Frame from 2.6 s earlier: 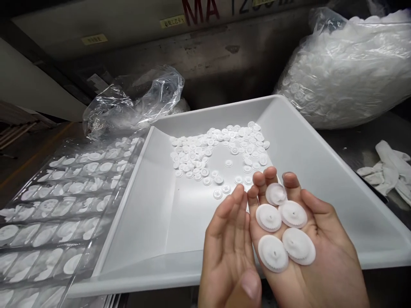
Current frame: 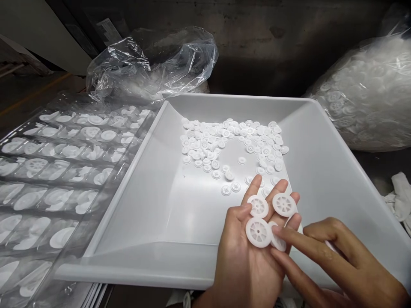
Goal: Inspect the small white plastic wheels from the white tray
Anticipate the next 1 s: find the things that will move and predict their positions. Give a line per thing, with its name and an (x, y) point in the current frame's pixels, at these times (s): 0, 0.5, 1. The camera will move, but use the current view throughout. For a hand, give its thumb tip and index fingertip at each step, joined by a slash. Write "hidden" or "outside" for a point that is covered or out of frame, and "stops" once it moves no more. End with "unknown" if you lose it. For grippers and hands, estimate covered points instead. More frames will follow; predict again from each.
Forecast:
left hand: (248, 198)/(259, 179) (243, 196)/(259, 177) (240, 194)/(249, 178)

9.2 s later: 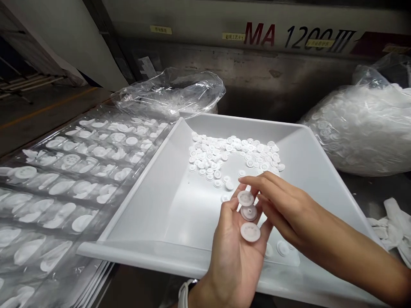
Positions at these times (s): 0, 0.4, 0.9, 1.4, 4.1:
handful of white plastic wheels: (249, 215) (252, 217) (253, 217) (255, 217) (260, 218)
left hand: (237, 193)/(248, 192) (242, 195)/(250, 185) (237, 198)/(246, 181) (237, 198)/(245, 184) (238, 198)/(250, 183)
right hand: (272, 211)/(238, 185) (256, 207)/(248, 198) (252, 219)/(258, 217) (278, 194)/(267, 187) (264, 207)/(258, 187)

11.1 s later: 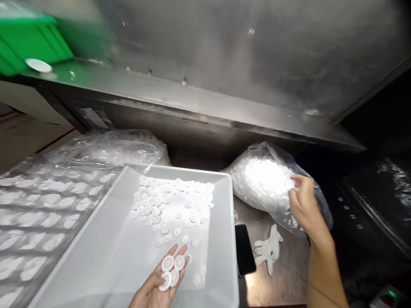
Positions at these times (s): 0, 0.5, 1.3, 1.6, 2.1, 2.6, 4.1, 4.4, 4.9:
handful of white plastic wheels: hidden (180, 299) outside outside outside outside outside outside outside
right hand: (285, 185)/(287, 178) (268, 231)/(258, 205) (177, 295)/(135, 244) (194, 286)/(147, 229) (196, 272)/(151, 226) outside/(165, 241) outside/(168, 247) outside/(177, 249) (124, 304)/(164, 257)

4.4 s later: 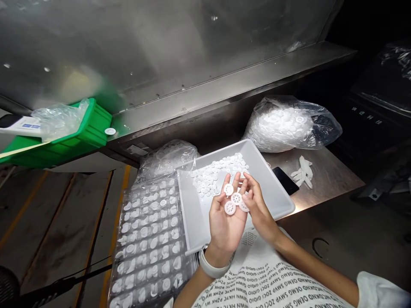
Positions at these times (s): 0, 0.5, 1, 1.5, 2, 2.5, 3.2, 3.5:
left hand: (227, 191)/(228, 174) (226, 192)/(228, 175) (228, 190)/(232, 177) (231, 188)/(233, 177) (236, 190)/(238, 177) (232, 190)/(237, 176) (233, 191)/(237, 176) (237, 199)/(236, 176)
right hand: (243, 194)/(244, 174) (236, 195)/(240, 181) (241, 189)/(242, 190) (242, 182)/(242, 177) (238, 187)/(239, 177) (247, 182)/(244, 176) (242, 196)/(245, 171) (240, 203)/(246, 172)

